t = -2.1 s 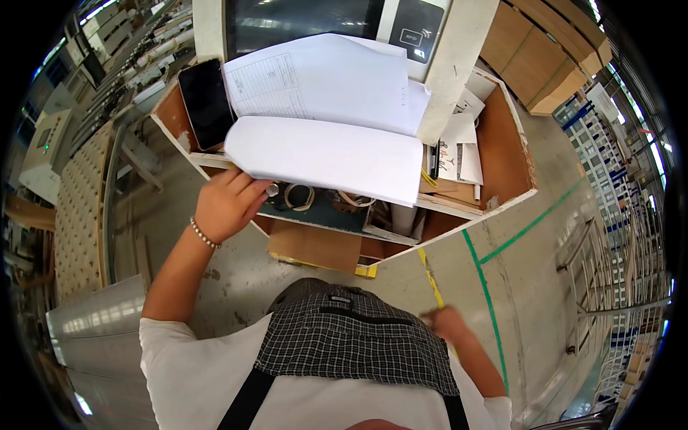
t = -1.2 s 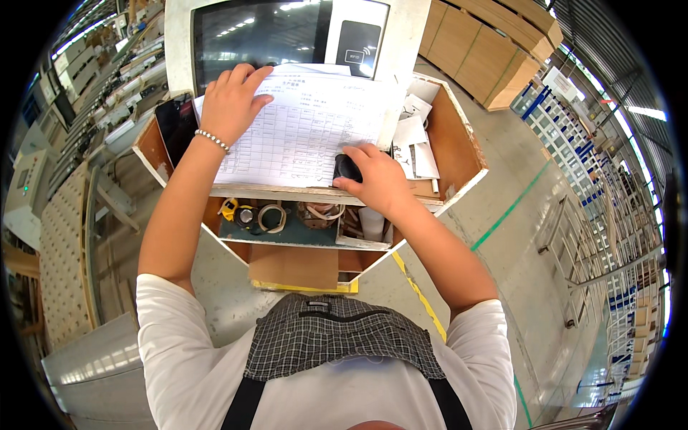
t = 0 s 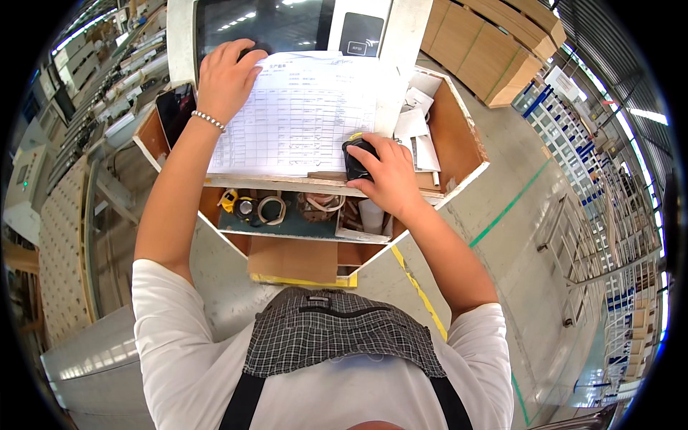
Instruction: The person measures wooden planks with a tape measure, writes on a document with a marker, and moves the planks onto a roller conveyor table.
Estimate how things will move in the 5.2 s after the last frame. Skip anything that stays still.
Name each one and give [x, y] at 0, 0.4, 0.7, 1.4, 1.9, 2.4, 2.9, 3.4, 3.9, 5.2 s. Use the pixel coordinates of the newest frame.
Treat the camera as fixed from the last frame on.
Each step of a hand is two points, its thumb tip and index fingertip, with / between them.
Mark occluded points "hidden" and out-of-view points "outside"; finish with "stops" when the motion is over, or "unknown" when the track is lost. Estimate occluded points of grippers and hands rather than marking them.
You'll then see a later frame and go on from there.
stack of printed paper forms: [299, 116] [302, 118] [295, 116] [309, 125] [286, 127] stops
black and yellow tape measure with white blade: [245, 207] [245, 207] [245, 207] [245, 207] [245, 207] [245, 207] [247, 208] [248, 209] [291, 312] hidden
left hand: [255, 66]/[261, 54] [256, 74]/[268, 68] [259, 80]/[273, 75] [284, 125]/[301, 120] [221, 219]/[230, 211] [240, 235]/[238, 222] [253, 218]/[248, 199] [254, 219]/[244, 202] [279, 310]/[282, 305] [223, 392]/[227, 389]
right hand: [356, 184]/[354, 148] [357, 180]/[355, 154] [370, 280]/[375, 261] [309, 335]/[289, 340] [465, 233]/[456, 202] unknown

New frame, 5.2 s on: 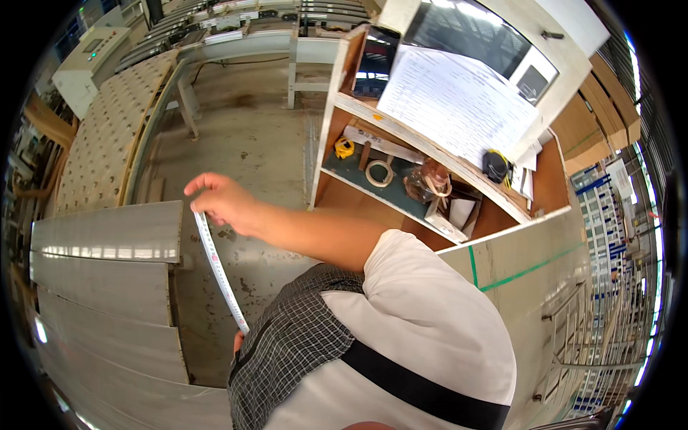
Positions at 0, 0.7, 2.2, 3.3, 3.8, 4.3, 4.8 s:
black and yellow tape measure with white blade: hidden hidden [262, 405] [128, 397] [155, 396] [214, 384] [280, 318]
left hand: [246, 328]/[251, 326] [248, 301]/[255, 302] [263, 400]/[262, 394] [121, 394]/[124, 390] [144, 391]/[143, 384] [194, 379]/[192, 369] [252, 305]/[251, 303]
right hand: [194, 208]/[189, 196] [195, 266]/[198, 271] [188, 408]/[196, 400] [185, 353]/[180, 359] [204, 350]/[199, 352] [285, 343]/[275, 341] [364, 261]/[358, 251]

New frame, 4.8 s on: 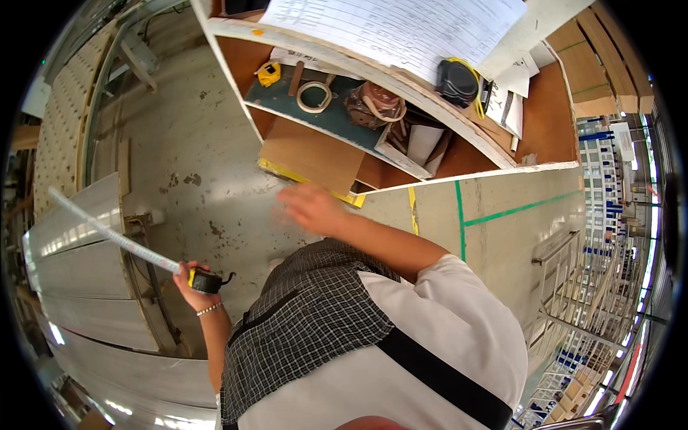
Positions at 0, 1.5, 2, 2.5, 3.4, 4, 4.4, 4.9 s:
black tape measure with yellow strap and yellow blade: [457, 82] [448, 76] [449, 83] [437, 82] [445, 140] [223, 373] [249, 396] [241, 361]
black and yellow tape measure with white blade: [204, 282] [262, 250] [314, 222] [430, 29] [467, 86] [467, 86] hidden hidden
left hand: [182, 267]/[183, 263] [259, 226]/[267, 222] [332, 196]/[304, 131] [443, 1]/[427, 1] [400, 74]/[403, 44] [242, 386]/[202, 370] [246, 401]/[244, 398] [226, 371]/[231, 366]
right hand: [291, 212]/[283, 200] [441, 78]/[470, 51] [337, 240]/[319, 180] [435, 90]/[452, 63] [493, 167]/[485, 115] [214, 380]/[207, 374] [171, 396]/[175, 394] [161, 376]/[171, 376]

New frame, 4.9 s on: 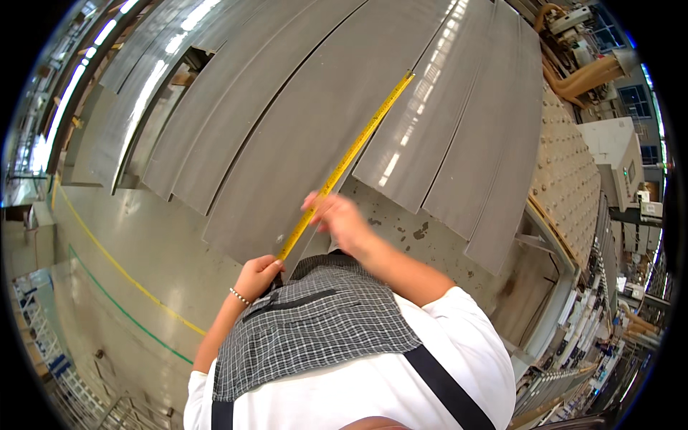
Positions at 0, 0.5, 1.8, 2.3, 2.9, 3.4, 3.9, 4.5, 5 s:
black tape measure with yellow strap and yellow blade: [274, 281] [244, 341] [234, 352] [255, 245] [277, 176] [243, 244] [240, 241] [221, 260] [217, 271]
left hand: [275, 267]/[277, 274] [246, 322]/[252, 326] [239, 333]/[243, 334] [262, 220]/[267, 225] [292, 148]/[298, 154] [253, 218]/[263, 217] [250, 221]/[262, 219] [226, 238]/[234, 243] [220, 250]/[225, 257]
right hand: [331, 193]/[318, 200] [349, 111]/[338, 120] [354, 82]/[347, 89] [334, 207]/[334, 196] [361, 224]/[363, 213] [281, 287]/[278, 268] [284, 290]/[284, 269] [289, 294]/[285, 271] [291, 295]/[288, 272]

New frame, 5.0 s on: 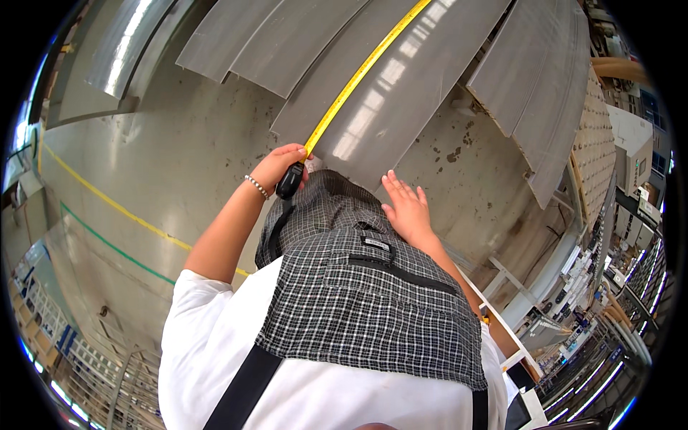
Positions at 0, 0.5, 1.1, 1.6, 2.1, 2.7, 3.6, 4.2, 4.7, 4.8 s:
black tape measure with yellow strap and yellow blade: [290, 180] [289, 178] [290, 177] [289, 178] [290, 180] [285, 176] [328, 162] [365, 127] [370, 178] [374, 180]
left hand: [304, 151]/[310, 159] [301, 149]/[307, 160] [301, 150]/[310, 158] [301, 150]/[309, 157] [301, 152]/[309, 156] [299, 151]/[308, 157] [344, 132]/[353, 132] [379, 103]/[388, 102] [381, 148]/[389, 152] [382, 150]/[389, 153]

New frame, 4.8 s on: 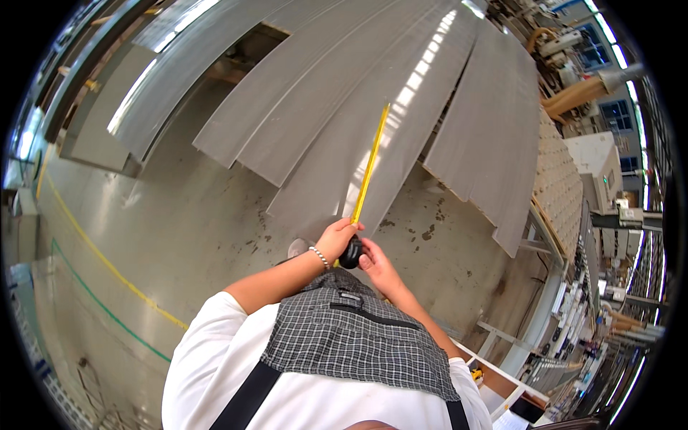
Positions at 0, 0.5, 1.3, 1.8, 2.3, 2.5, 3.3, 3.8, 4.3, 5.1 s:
black tape measure with yellow strap and yellow blade: [350, 252] [355, 249] [401, 280] [406, 286] [401, 288] [400, 289] [399, 294] [399, 293] [396, 294] [392, 294]
left hand: [355, 227]/[361, 229] [345, 228]/[354, 229] [297, 235]/[298, 241] [287, 219]/[286, 224] [284, 218]/[282, 224] [284, 217]/[282, 225] [287, 219]/[284, 226] [287, 219]/[285, 226] [285, 219]/[284, 225] [277, 216]/[277, 223]
right hand: [360, 257]/[362, 237] [348, 262]/[355, 223] [400, 288]/[395, 271] [405, 294]/[400, 280] [401, 296]/[397, 280] [400, 296]/[397, 280] [397, 300]/[398, 282] [398, 299]/[398, 282] [394, 300]/[397, 283] [390, 300]/[392, 281]

